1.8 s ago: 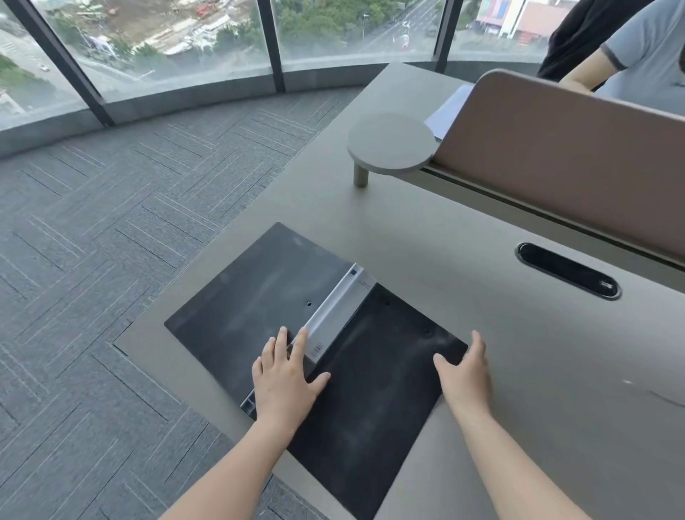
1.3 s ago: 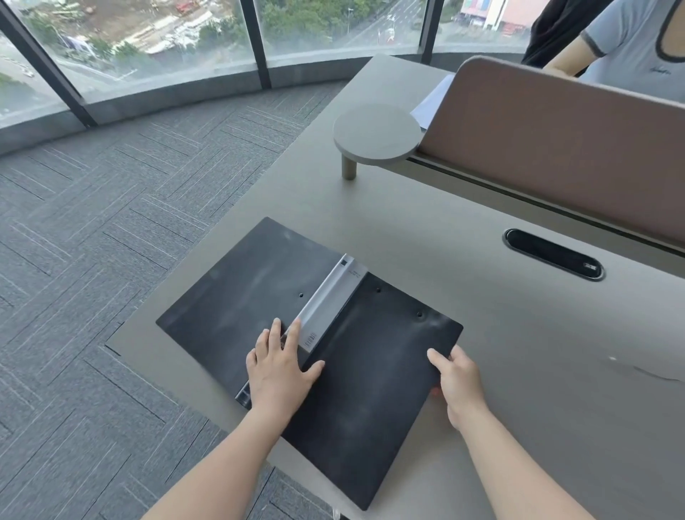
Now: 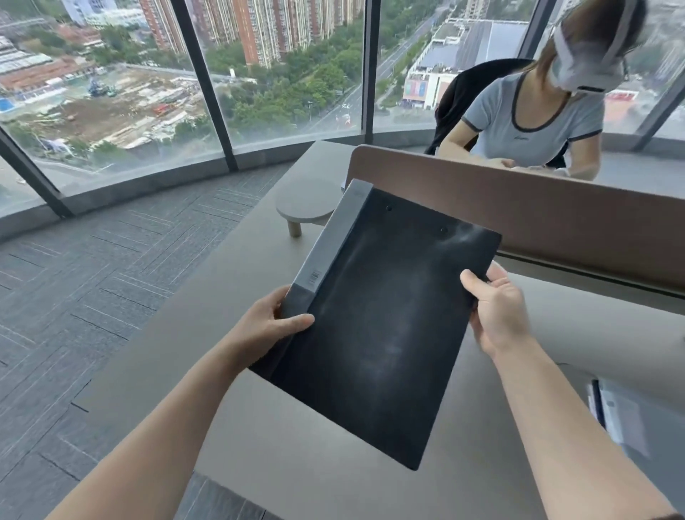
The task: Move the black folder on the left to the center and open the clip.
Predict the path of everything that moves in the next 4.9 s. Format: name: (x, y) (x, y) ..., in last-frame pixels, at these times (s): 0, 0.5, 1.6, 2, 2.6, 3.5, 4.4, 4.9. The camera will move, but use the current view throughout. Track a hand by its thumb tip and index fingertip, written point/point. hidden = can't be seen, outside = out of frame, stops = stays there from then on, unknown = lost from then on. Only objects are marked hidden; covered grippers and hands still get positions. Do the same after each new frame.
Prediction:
black clip folder: (380, 319) (450, 375) (448, 391) (426, 379) (383, 384) (388, 390) stops
left hand: (312, 320)/(314, 295) (395, 373)/(393, 369) (409, 377)/(395, 376) (356, 302)/(369, 313) (289, 344)/(289, 349) (324, 363)/(328, 349) (408, 345)/(409, 359) (391, 374)/(401, 375)
right hand: (462, 275)/(452, 258) (515, 303)/(503, 296) (472, 338)/(466, 346) (370, 334)/(367, 322) (400, 377)/(396, 385) (411, 383)/(417, 390) (421, 385)/(417, 393) (399, 372)/(415, 395)

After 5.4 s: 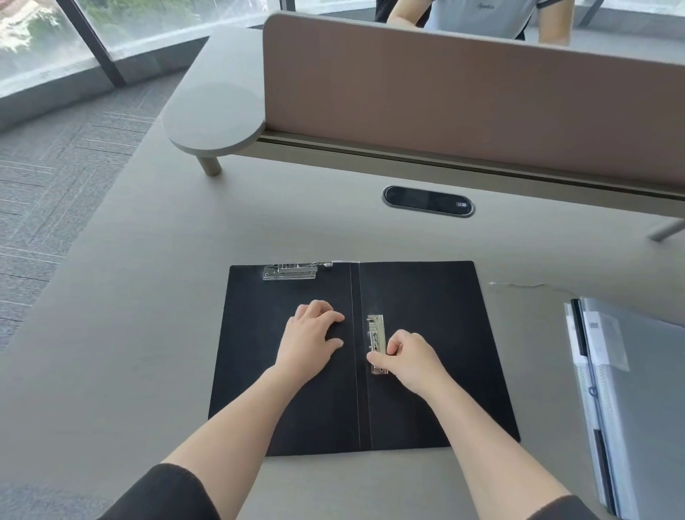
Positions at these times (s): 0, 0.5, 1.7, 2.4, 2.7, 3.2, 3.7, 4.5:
black clip folder: (360, 357) (358, 355) (359, 350) (353, 345) (351, 342) (354, 340) (356, 346) (358, 348)
left hand: (339, 337)/(341, 316) (330, 339)/(328, 311) (286, 345)/(272, 306) (283, 343)/(271, 304) (283, 343)/(270, 302) (277, 304)/(258, 257) (274, 277)/(268, 244) (261, 293)/(265, 262)
right hand: (369, 354)/(392, 358) (370, 359)/(394, 361) (330, 280)/(337, 264) (326, 262)/(318, 260) (293, 255)/(286, 254) (302, 281)/(296, 258) (318, 296)/(314, 304) (318, 296)/(313, 303)

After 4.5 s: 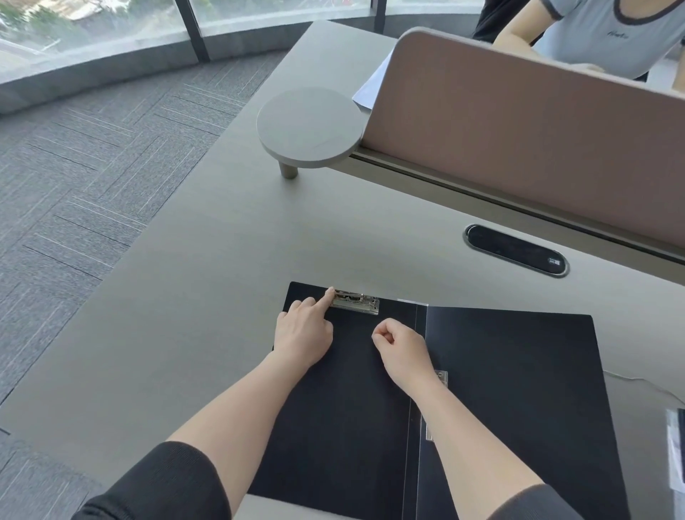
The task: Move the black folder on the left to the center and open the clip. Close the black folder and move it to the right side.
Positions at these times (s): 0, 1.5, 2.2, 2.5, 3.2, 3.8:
black clip folder: (415, 405) (412, 418) (443, 438) (527, 484) (531, 478) (503, 464)
left hand: (320, 317)/(328, 284) (272, 361)/(268, 368) (357, 339)/(352, 349) (515, 385)/(498, 387) (614, 483)/(597, 470) (552, 447)/(538, 427)
right hand: (380, 336)/(373, 342) (559, 455)/(579, 438) (584, 486)/(587, 481) (599, 495)/(602, 489) outside (564, 518)/outside

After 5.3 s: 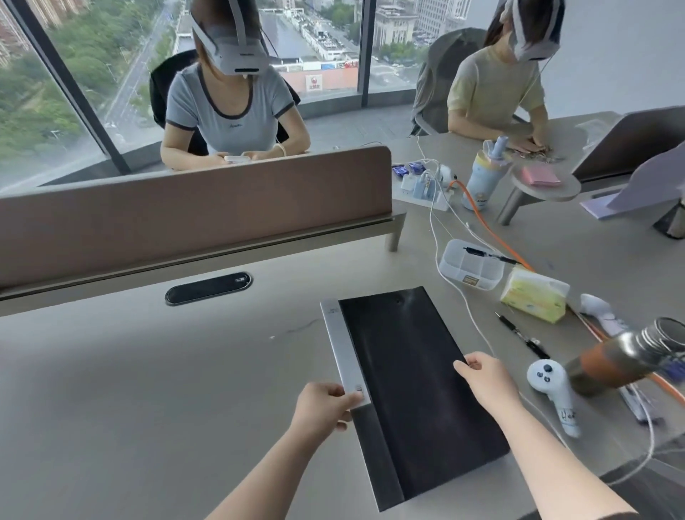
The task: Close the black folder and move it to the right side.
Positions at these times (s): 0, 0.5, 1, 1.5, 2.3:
black clip folder: (412, 391) (419, 396) (414, 395) (364, 403) (223, 446)
gray-blue document case: (418, 384) (418, 384) (342, 361) (291, 368) hidden
left hand: (361, 396)/(349, 412) (372, 390)/(358, 391) (371, 389)/(351, 383) (312, 400)/(300, 394) (151, 462)/(159, 448)
right hand: (456, 364)/(459, 368) (454, 376)/(465, 376) (453, 377)/(468, 385) (400, 382)/(413, 383) (281, 424)/(298, 422)

